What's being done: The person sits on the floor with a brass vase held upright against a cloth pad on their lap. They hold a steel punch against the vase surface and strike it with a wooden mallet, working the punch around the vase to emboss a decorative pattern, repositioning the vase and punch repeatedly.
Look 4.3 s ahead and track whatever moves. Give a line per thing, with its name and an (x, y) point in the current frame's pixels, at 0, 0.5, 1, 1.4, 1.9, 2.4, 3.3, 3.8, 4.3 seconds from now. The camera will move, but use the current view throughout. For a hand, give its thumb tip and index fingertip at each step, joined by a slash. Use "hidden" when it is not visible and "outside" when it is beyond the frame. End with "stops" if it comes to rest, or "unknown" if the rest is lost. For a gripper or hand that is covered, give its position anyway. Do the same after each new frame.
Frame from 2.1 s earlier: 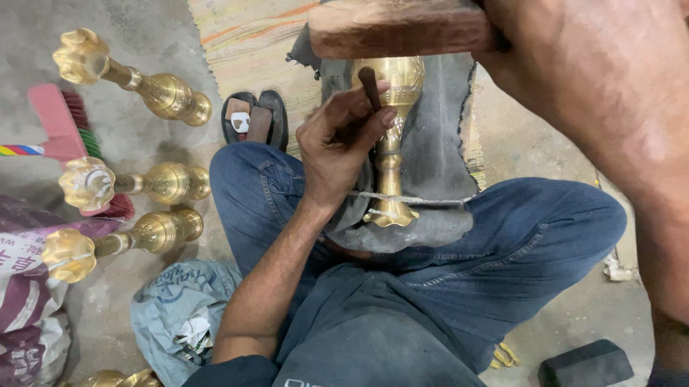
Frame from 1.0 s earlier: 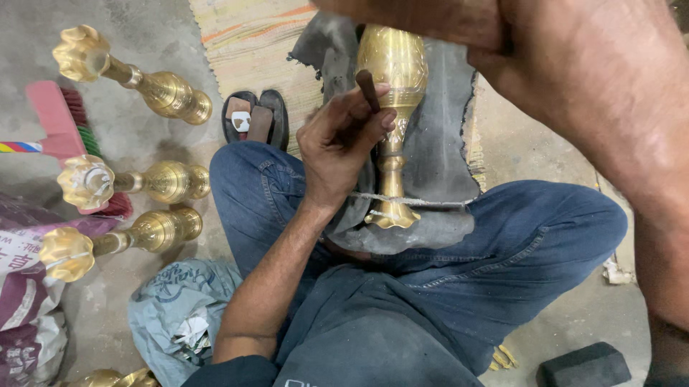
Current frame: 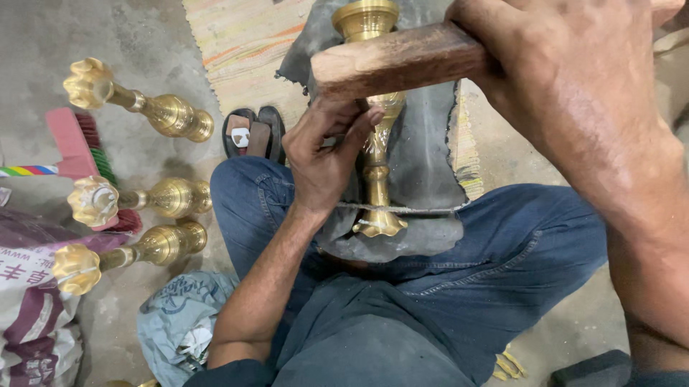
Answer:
wooden mallet stick: (458, 51) (456, 49) (463, 31) (453, 46) (457, 37) (454, 31) (451, 44) (452, 39) (437, 34)
left hand: (376, 115)/(363, 104) (380, 118)/(368, 98) (378, 119)/(369, 89) (374, 129)/(359, 107) (372, 132)/(361, 105) (373, 122)/(360, 94) (371, 121)/(357, 97) (369, 121)/(353, 102) (370, 119)/(354, 96)
right hand: (482, 58)/(482, 39) (491, 38)/(497, 27) (479, 42)/(493, 24) (467, 35)/(481, 19) (477, 55)/(489, 24) (491, 38)/(490, 34) (475, 34)/(478, 22) (470, 39)/(475, 21) (449, 35)/(461, 16)

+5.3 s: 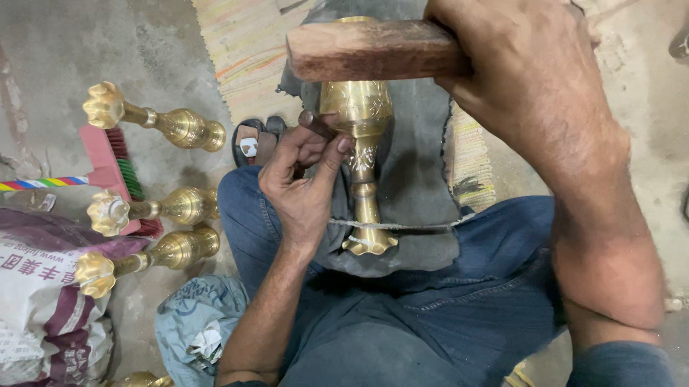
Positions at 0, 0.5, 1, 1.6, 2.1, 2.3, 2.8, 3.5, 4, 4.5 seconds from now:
wooden mallet stick: (431, 49) (441, 72) (434, 73) (421, 72) (426, 78) (428, 75) (433, 54) (433, 77) (431, 51) (436, 77)
steel punch: (322, 128) (344, 129) (345, 132) (343, 128) (344, 133) (344, 133) (345, 119) (349, 129) (344, 120) (350, 129)
left hand: (345, 140)/(328, 124) (361, 140)/(345, 129) (361, 142)/(346, 129) (360, 144)/(343, 127) (359, 140)/(342, 125) (360, 143)/(342, 125) (362, 140)/(348, 119) (363, 141)/(349, 124) (362, 136)/(346, 119) (366, 143)/(350, 124)
right hand: (444, 57)/(447, 32) (462, 76)/(458, 55) (459, 79)/(461, 39) (468, 71)/(459, 48) (450, 78)/(457, 33) (460, 73)/(473, 36) (467, 71)/(481, 49) (463, 71)/(465, 34) (476, 61)/(484, 43) (477, 73)/(471, 52)

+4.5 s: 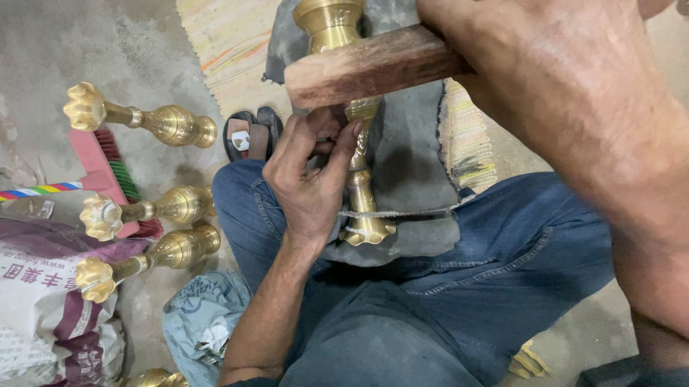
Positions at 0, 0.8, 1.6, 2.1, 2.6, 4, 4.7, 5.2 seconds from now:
wooden mallet stick: (425, 54) (427, 58) (414, 75) (425, 71) (419, 88) (440, 96) (448, 92) (447, 68)
steel punch: (339, 115) (338, 120) (341, 125) (342, 128) hidden hidden hidden (353, 125)
left hand: (357, 129)/(339, 110) (354, 133)/(330, 118) (353, 133)/(337, 131) (357, 138)/(337, 128) (357, 138)/(342, 130) (360, 156)/(346, 142) (361, 146)/(349, 130) (365, 139)/(349, 120)
right hand: (469, 45)/(461, 23) (454, 69)/(454, 31) (483, 68)/(469, 47) (468, 80)/(463, 41) (463, 84)/(472, 64) (490, 96)/(493, 70) (492, 99)/(493, 69) (490, 89)/(490, 61)

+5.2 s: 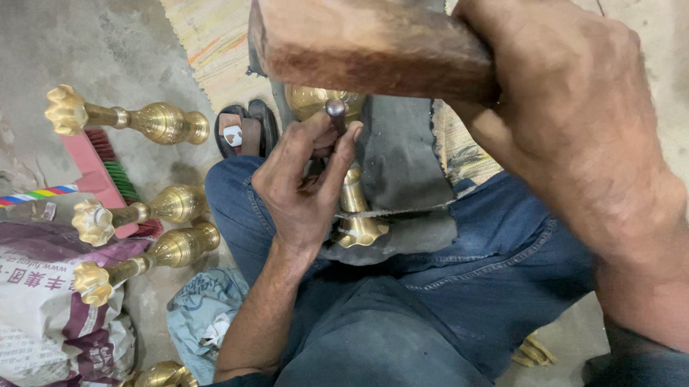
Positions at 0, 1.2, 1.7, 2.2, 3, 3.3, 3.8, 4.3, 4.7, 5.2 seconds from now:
wooden mallet stick: (436, 56) (327, 26) (372, 15) (432, 13) (480, 14) (463, 37) (476, 5) (453, 38) (456, 34) (466, 12)
steel punch: (339, 120) (252, 168) (318, 103) (360, 87) (357, 79) (358, 75) (362, 68) (364, 80) (368, 76) (370, 72)
engraved brass vase: (328, 99) (337, 116) (339, 102) (335, 114) stops
left hand: (353, 134)/(335, 115) (271, 170)/(256, 169) (333, 126)/(315, 95) (367, 111)/(357, 67) (364, 107)/(349, 62) (368, 99)/(351, 73) (370, 103)/(357, 60) (371, 104)/(355, 73) (372, 107)/(361, 70) (376, 105)/(364, 69)
right hand: (483, 78)/(482, 47) (327, 103)/outside (342, 82)/outside (451, 49)/outside (485, 50)/(495, 18) (490, 47)/(500, 23) (466, 38)/(485, 14) (462, 47)/(475, 24) (455, 36)/(485, 19) (444, 35)/(476, 22)

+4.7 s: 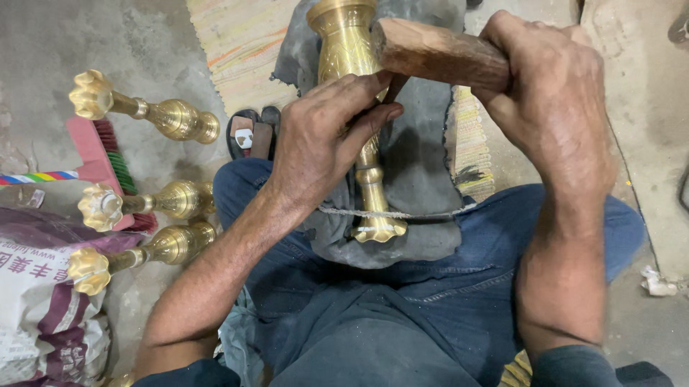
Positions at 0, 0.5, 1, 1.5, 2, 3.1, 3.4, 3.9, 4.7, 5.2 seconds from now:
wooden mallet stick: (474, 61) (482, 45) (495, 26) (470, 59) (505, 28) (481, 40) (476, 62) (524, 40) (500, 39) (507, 36)
steel punch: (394, 89) (397, 85) (398, 92) (396, 103) (402, 95) (402, 98) (399, 107) (395, 109) (404, 104) (400, 114)
left hand: (395, 117)/(388, 83) (399, 116)/(392, 82) (397, 122)/(395, 88) (397, 125)/(391, 92) (397, 122)/(395, 90) (399, 126)/(399, 86) (394, 136)/(395, 92) (388, 138)/(389, 90) (397, 133)/(396, 92) (390, 144)/(396, 102)
right hand: (472, 63)/(501, 51) (460, 62)/(490, 54) (461, 61)/(495, 61) (470, 61)/(490, 47) (467, 46)/(495, 26) (456, 60)/(478, 53) (471, 62)/(485, 45) (480, 61)/(491, 58) (469, 61)/(496, 49) (457, 57)/(473, 56)

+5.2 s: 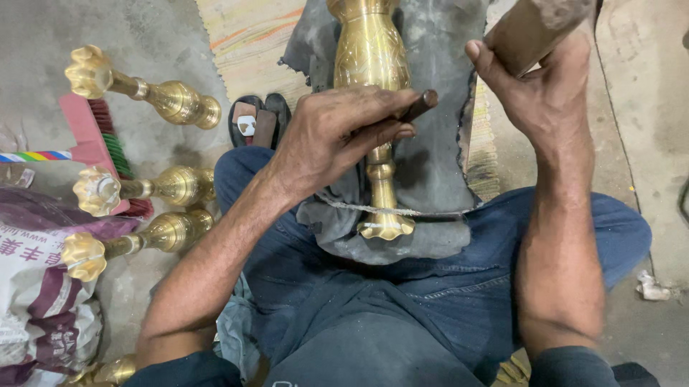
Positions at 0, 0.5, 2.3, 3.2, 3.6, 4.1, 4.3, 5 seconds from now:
wooden mallet stick: (530, 32) (503, 71) hidden hidden hidden (346, 288) stops
steel punch: (416, 109) (407, 119) hidden hidden hidden (410, 261) (309, 204) (312, 171)
engraved brass vase: (374, 116) (374, 116) (374, 116) (374, 116) (374, 116) (374, 116) (374, 116) (379, 101)
left hand: (403, 139)/(412, 96) (401, 143)/(413, 103) (524, 358)/(562, 346) (304, 329)/(305, 320) (415, 317)/(425, 300) (415, 282)/(423, 258) (324, 216)/(322, 197) (322, 177)/(320, 156)
right hand: (476, 51)/(493, 52) (491, 56)/(513, 49) (269, 272)/(239, 299) (181, 261)/(186, 271) outside (324, 372)/(312, 351) (369, 230)/(363, 210) outside/(387, 4)

